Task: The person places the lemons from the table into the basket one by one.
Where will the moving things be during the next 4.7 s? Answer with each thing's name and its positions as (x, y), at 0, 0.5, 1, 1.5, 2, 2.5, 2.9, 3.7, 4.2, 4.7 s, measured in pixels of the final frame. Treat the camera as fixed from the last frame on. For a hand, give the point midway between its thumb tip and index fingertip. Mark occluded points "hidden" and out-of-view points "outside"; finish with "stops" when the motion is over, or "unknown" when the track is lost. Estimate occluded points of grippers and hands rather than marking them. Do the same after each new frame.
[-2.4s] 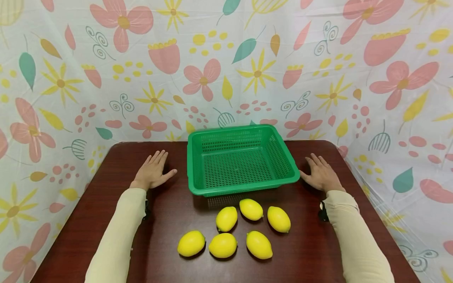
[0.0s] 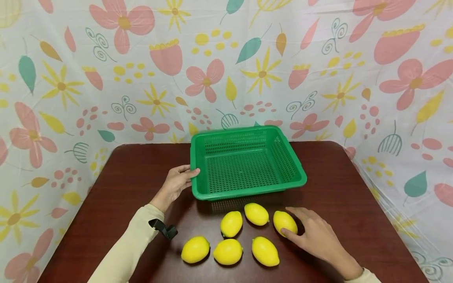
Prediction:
yellow lemon: (285, 224) (286, 224) (292, 216) (292, 185) (275, 153) (263, 146) (262, 150) stops
right hand: (290, 219) (288, 221) (295, 214) (295, 183) (278, 152) (267, 144) (266, 149) (262, 151) (269, 145) (278, 187)

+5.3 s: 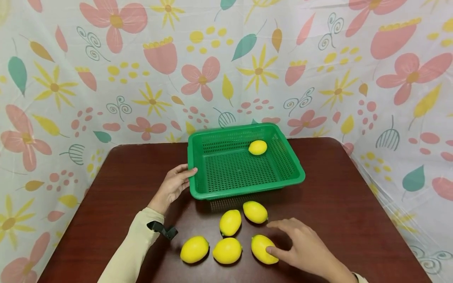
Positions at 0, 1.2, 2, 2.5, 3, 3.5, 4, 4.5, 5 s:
yellow lemon: (265, 249) (265, 248) (277, 224) (278, 191) (270, 157) (263, 150) (262, 153) (261, 158) (263, 162)
right hand: (273, 237) (266, 248) (280, 224) (282, 190) (275, 158) (267, 151) (267, 153) (266, 158) (266, 159)

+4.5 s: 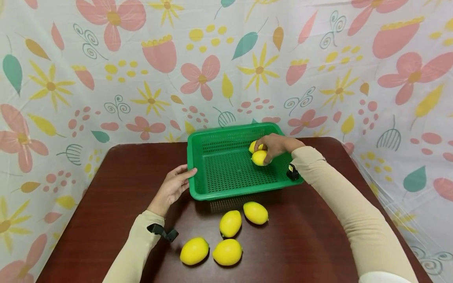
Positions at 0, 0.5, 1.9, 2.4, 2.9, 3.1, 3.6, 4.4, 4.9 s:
yellow lemon: (256, 213) (256, 213) (256, 213) (256, 213) (256, 213) (255, 213) (257, 213) (266, 219) (268, 211)
right hand: (266, 158) (267, 159) (271, 210) (266, 209) (260, 209) (259, 211) (261, 212) (269, 219) (271, 212)

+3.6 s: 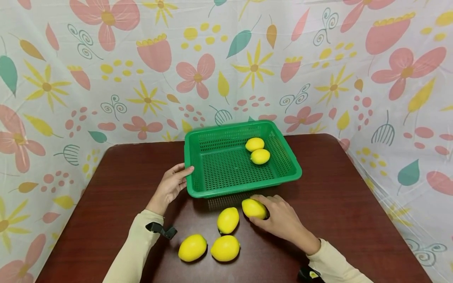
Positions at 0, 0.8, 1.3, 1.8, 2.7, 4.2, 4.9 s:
yellow lemon: (254, 210) (262, 215) (264, 207) (261, 186) (247, 153) (236, 149) (237, 148)
right hand: (258, 209) (265, 215) (267, 208) (265, 186) (252, 152) (241, 149) (239, 143)

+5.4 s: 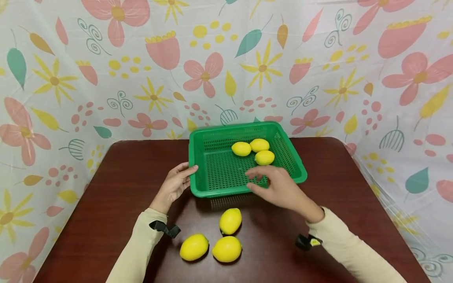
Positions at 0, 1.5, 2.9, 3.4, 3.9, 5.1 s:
yellow lemon: (227, 249) (228, 251) (236, 245) (246, 223) (252, 187) (245, 156)
right hand: (253, 179) (234, 251) (243, 246) (253, 224) (259, 187) (252, 155)

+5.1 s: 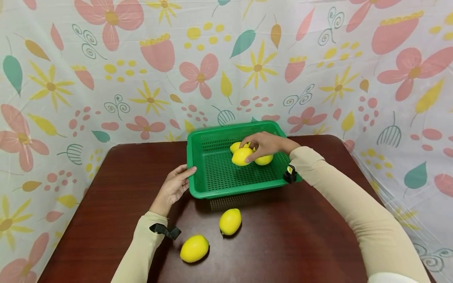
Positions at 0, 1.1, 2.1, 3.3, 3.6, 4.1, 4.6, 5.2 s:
yellow lemon: (243, 156) (235, 164) stops
right hand: (250, 155) (253, 154) (248, 201) (235, 223) (234, 226) (234, 227) (232, 232) (235, 218)

